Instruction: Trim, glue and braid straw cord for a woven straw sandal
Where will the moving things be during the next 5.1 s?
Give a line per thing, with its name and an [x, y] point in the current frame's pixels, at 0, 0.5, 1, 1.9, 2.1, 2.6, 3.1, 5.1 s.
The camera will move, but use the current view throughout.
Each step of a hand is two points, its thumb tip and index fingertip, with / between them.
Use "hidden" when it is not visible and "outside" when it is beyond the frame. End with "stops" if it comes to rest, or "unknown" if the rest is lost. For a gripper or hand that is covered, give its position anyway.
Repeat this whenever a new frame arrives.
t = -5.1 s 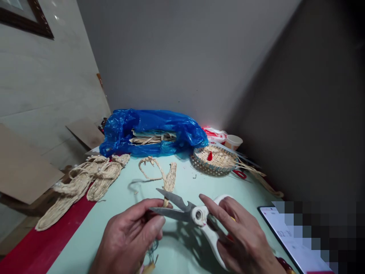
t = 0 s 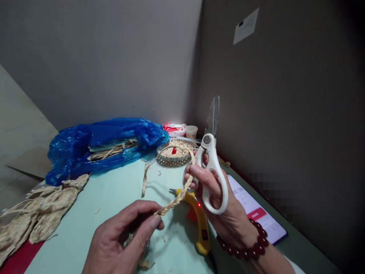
white-handled scissors: [210, 152] [206, 152] [204, 153] [190, 158] [187, 160] [156, 194] [163, 187] [141, 223]
braided straw cord with woven sole: [180, 196] [176, 197] [173, 197] [160, 190] [149, 186] [128, 168] [119, 166] [129, 188]
right hand: [193, 166]/[193, 167] [187, 171]/[190, 169] [184, 173]/[189, 171] [178, 168]/[182, 162] [174, 171]/[180, 161] [179, 206]/[160, 180] [182, 192]/[166, 172] outside/[141, 218]

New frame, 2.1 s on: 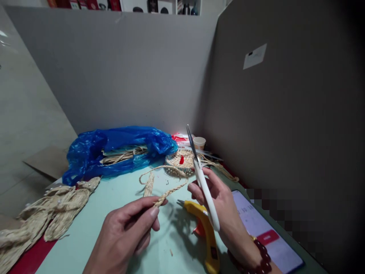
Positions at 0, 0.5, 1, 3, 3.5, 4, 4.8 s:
white-handled scissors: [200, 172] [168, 203] [175, 197] [155, 231] [176, 200] [173, 200] [180, 189]
braided straw cord with woven sole: [164, 195] [147, 176] [142, 173] [144, 195] [134, 214] [162, 238] [156, 235]
left hand: [163, 206]/[161, 204] [145, 194]/[144, 203] [143, 194]/[142, 207] [154, 197]/[148, 197] [142, 233]/[149, 213] [161, 253]/[158, 265] [150, 255]/[149, 244]
right hand: [188, 182]/[192, 172] [190, 218]/[174, 190] [193, 204]/[181, 182] outside/[153, 226] [162, 214]/[168, 203] [156, 223]/[169, 203] [165, 207]/[173, 195]

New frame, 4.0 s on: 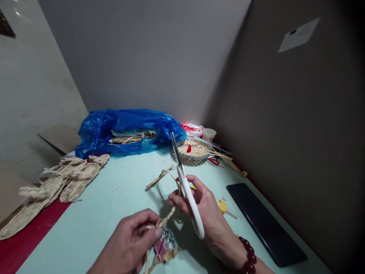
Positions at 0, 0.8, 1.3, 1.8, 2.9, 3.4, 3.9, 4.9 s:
white-handled scissors: [184, 181] [191, 172] [177, 184] [179, 186] [168, 197] [168, 200] [169, 200] [172, 195]
braided straw cord with woven sole: [170, 213] [166, 210] [146, 197] [168, 203] hidden [133, 186] [131, 191] [134, 187]
left hand: [169, 226]/[165, 236] [161, 225]/[157, 216] [138, 216]/[142, 215] [159, 228]/[160, 221] unknown
right hand: [167, 198]/[178, 184] [176, 186]/[183, 177] [162, 202]/[172, 189] [167, 205]/[177, 191] [185, 214]/[169, 186] [190, 209]/[169, 186] [193, 210]/[169, 188] [188, 212]/[170, 186]

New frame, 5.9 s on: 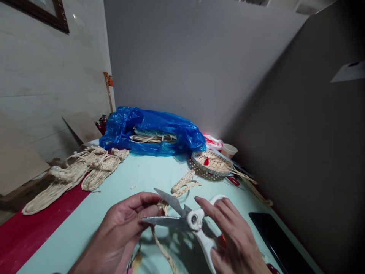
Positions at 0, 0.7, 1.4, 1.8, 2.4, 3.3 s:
white-handled scissors: [194, 220] [193, 216] [193, 219] [191, 218] [190, 216] [216, 201]
braided straw cord with woven sole: [173, 194] [175, 192] [172, 197] [172, 197] [171, 197] [183, 213]
left hand: [167, 204]/[165, 197] [163, 209]/[160, 199] [165, 212]/[163, 197] [167, 208]/[166, 202] [164, 205]/[166, 198] [177, 220]/[173, 216]
right hand: [219, 244]/[196, 201] [217, 235]/[199, 197] [216, 230]/[199, 201] [215, 229]/[198, 206] [216, 240]/[194, 204] [200, 219]/[200, 207]

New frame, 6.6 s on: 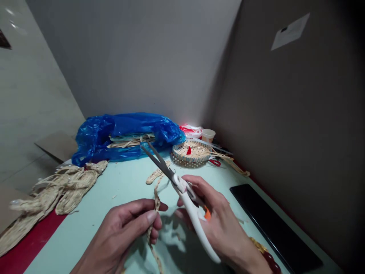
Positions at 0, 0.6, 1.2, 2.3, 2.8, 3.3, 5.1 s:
white-handled scissors: [180, 187] [174, 196] [173, 197] [193, 177] [203, 173] [197, 178] [148, 241]
braided straw cord with woven sole: [157, 196] [139, 180] [137, 178] [158, 194] [178, 205] [175, 209] [178, 186]
left hand: [162, 209]/[165, 209] [139, 192]/[139, 217] [138, 193]/[134, 216] [155, 205]/[162, 213] unknown
right hand: [177, 213]/[178, 188] [197, 217]/[178, 184] [197, 211]/[178, 186] [177, 191]/[182, 182] [179, 198]/[191, 177] [171, 211]/[186, 182] [150, 269]/[140, 225]

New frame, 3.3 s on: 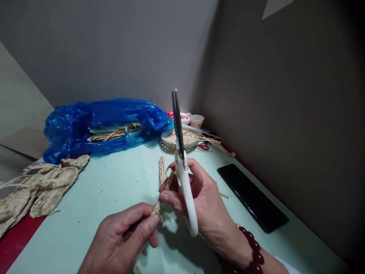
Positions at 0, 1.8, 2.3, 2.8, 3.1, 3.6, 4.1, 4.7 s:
white-handled scissors: [182, 164] [131, 232] [212, 143] [197, 143] [192, 144] [188, 137] [192, 135] [201, 131]
braided straw cord with woven sole: [163, 196] [166, 173] [146, 171] [148, 176] [136, 151] [134, 155] [145, 156] [169, 175]
left hand: [164, 215]/[159, 238] [167, 169]/[165, 162] [145, 163]/[145, 159] [141, 170]/[146, 176] [133, 153]/[134, 157] [135, 149]/[137, 159] [141, 159]/[149, 155] [155, 187]/[155, 172]
right hand: [157, 201]/[173, 169] [141, 256]/[127, 217] [212, 151]/[210, 139] [198, 149]/[200, 143] [194, 151]/[195, 144] [188, 141]/[190, 136] [166, 139]/[166, 138] [176, 166]/[176, 171]

